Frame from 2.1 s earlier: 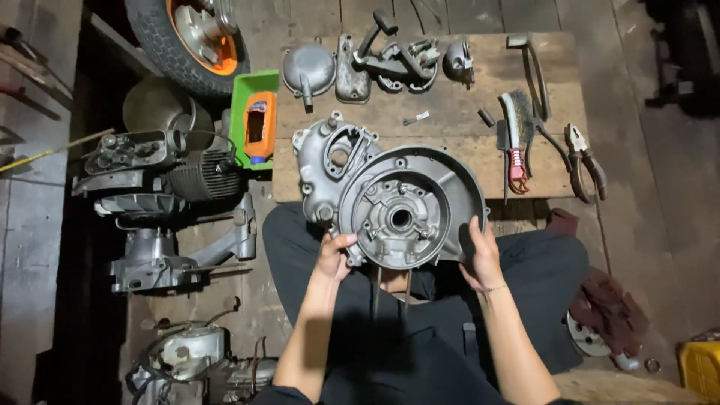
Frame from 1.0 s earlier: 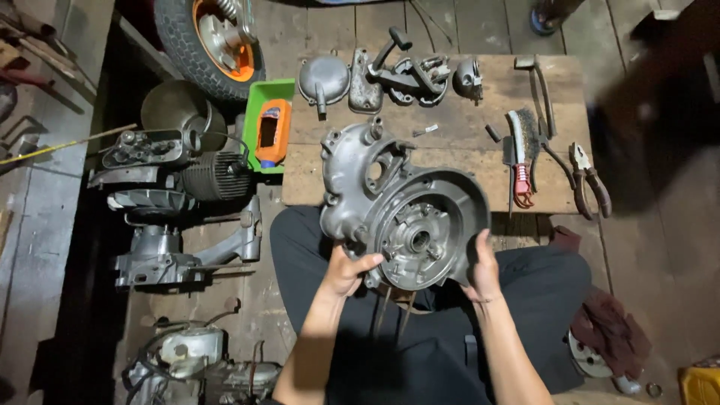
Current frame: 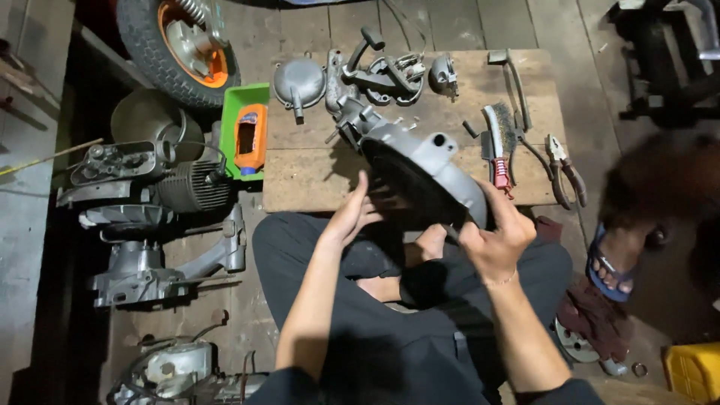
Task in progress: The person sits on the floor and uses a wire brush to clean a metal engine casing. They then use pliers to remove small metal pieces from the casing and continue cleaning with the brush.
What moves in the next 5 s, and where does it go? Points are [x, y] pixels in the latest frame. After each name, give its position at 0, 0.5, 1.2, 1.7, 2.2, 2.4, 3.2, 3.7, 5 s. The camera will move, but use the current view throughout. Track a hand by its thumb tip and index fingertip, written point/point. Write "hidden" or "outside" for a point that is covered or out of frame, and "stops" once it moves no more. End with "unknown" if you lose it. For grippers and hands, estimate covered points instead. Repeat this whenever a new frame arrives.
silver metal engine casing: [411, 169] [397, 172] [388, 176] [389, 171] [396, 184] [397, 186] [396, 191] [396, 191] [388, 157]
left hand: [366, 163]/[376, 183] [327, 159]/[377, 152] [341, 175]/[366, 168] [274, 165]/[283, 168] [311, 140]/[317, 142] [322, 144]/[322, 143] [318, 159]/[318, 157] [319, 157]/[319, 154] [316, 149]/[310, 141]
right hand: [476, 216]/[475, 187] [436, 233]/[427, 209] [431, 204]/[423, 199] [445, 212]/[432, 194] [460, 217]/[453, 202] [468, 222]/[453, 204] [453, 238]/[479, 209] [477, 229]/[460, 218] [445, 173]/[465, 166]

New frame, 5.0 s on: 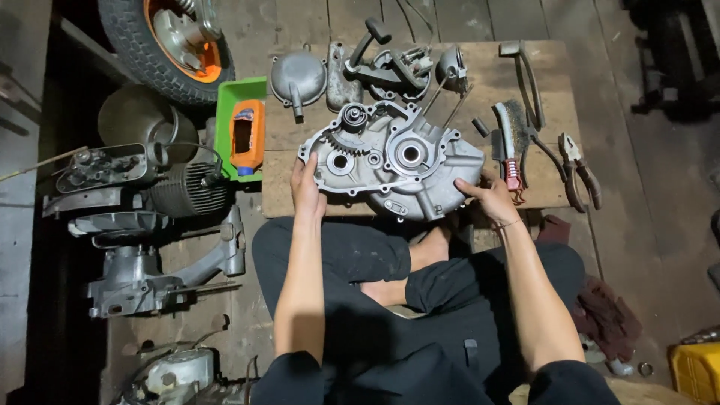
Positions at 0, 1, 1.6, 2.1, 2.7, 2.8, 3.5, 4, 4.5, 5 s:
left hand: [316, 152]/[310, 143] [314, 148]/[307, 141] [311, 150]/[300, 146] [354, 201]/[347, 203] [385, 198]/[385, 202] [385, 199]/[384, 202] [406, 213]/[404, 210] [408, 211]/[408, 209] stops
right hand: [453, 177]/[473, 167] [477, 176]/[490, 166] [510, 195]/[516, 192] [417, 210]/[401, 213] [413, 209]/[406, 210] [412, 209]/[406, 210] [414, 211]/[413, 217] [418, 210]/[415, 218] [419, 209]/[412, 218] [418, 211]/[403, 224]

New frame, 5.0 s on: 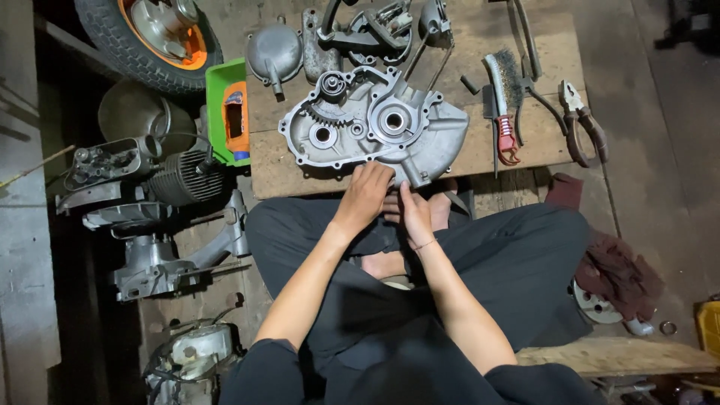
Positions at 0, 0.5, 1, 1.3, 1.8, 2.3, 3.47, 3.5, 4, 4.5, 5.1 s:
left hand: [390, 178]/[392, 175] [387, 177]/[390, 173] [383, 176]/[386, 176] [386, 180]/[386, 174] [384, 190]/[373, 191] [385, 194]/[387, 176] [393, 184]/[391, 176] [393, 185]/[391, 178] [385, 180]/[389, 179] [387, 181]/[390, 181] [380, 174]/[389, 177]
right hand: [405, 179]/[394, 194] [392, 183]/[399, 174] [390, 181]/[401, 174] [397, 184]/[407, 173] [393, 187]/[389, 166] [391, 182]/[388, 164] [389, 180]/[393, 177] [389, 182]/[393, 177] [396, 182]/[394, 179] [396, 184]/[391, 180] [395, 183]/[398, 181]

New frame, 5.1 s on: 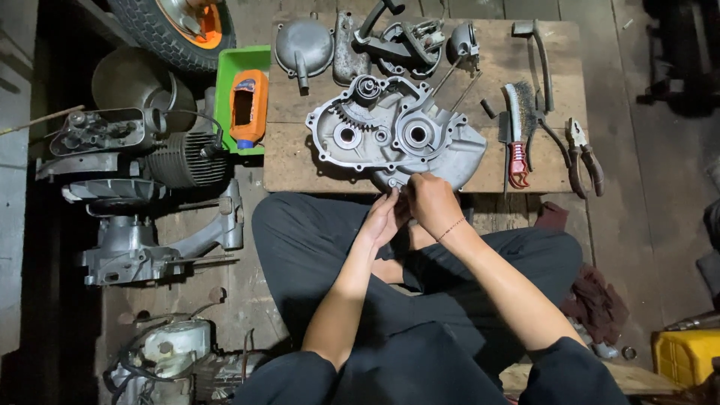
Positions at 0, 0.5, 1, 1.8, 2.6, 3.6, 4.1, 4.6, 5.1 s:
left hand: [400, 183]/[407, 187] [399, 186]/[407, 188] [397, 188]/[397, 193] [398, 188]/[393, 199] [394, 192]/[397, 195] [429, 217]/[435, 217] [384, 199]/[387, 199] [377, 182]/[381, 178] [380, 186]/[383, 180]
right hand: [412, 193]/[415, 191] [413, 193]/[413, 189] [474, 165]/[480, 156] [485, 183]/[482, 171] [456, 195]/[456, 189] [424, 230]/[432, 216] [499, 180]/[498, 174] [509, 167]/[511, 161] [409, 187]/[410, 180]

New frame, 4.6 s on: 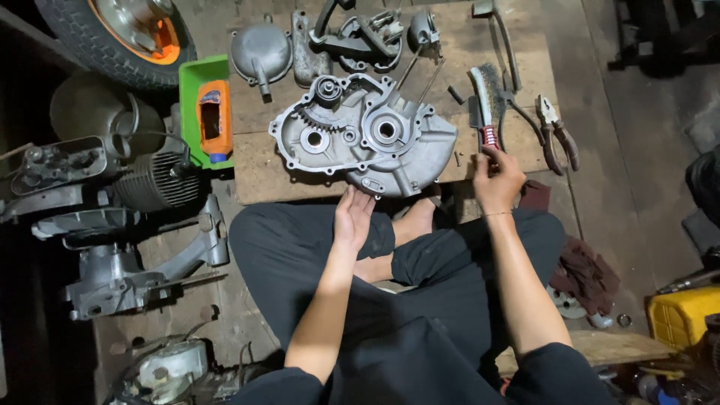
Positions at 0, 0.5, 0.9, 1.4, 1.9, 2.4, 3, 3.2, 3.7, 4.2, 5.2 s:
right hand: [483, 155]/[484, 149] [382, 187]/[382, 179] [368, 185]/[374, 179] [369, 185]/[370, 177] [365, 187]/[369, 180] [371, 193]/[369, 183] [368, 193]/[367, 182] [371, 191]/[366, 180] [371, 191]/[364, 180] [368, 189]/[361, 171] [365, 184]/[356, 169]

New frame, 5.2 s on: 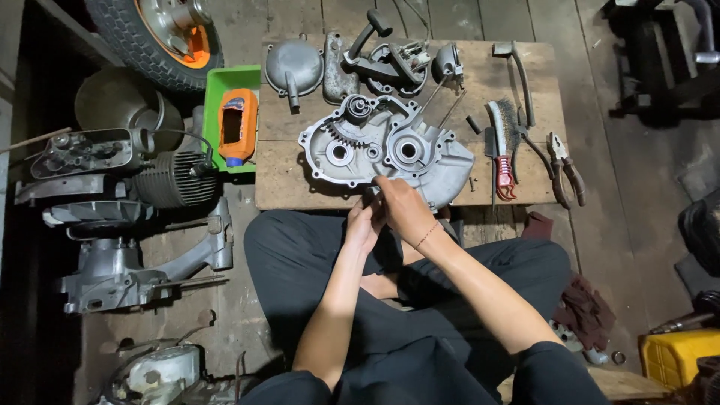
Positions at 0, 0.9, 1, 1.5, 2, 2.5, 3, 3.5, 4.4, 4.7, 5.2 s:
small silver screw: hidden hidden hidden hidden hidden hidden hidden [440, 185] [479, 188] stops
left hand: [379, 198]/[378, 192] [381, 197]/[381, 192] [382, 197]/[381, 192] [382, 194]/[381, 192] [379, 195]/[378, 194] [379, 195]/[381, 193] [380, 196]/[381, 195] [382, 193]/[382, 190] [374, 192]/[377, 187] [372, 191]/[378, 187] [368, 209]/[372, 202]
right hand: [385, 199]/[378, 184] [385, 198]/[393, 192] [386, 199]/[394, 194] [387, 199]/[389, 194] [390, 198]/[386, 193] [390, 198]/[387, 194] [390, 199]/[386, 193] [419, 185]/[420, 175] [492, 198]/[492, 187] [476, 204]/[477, 195] [452, 222]/[452, 214]

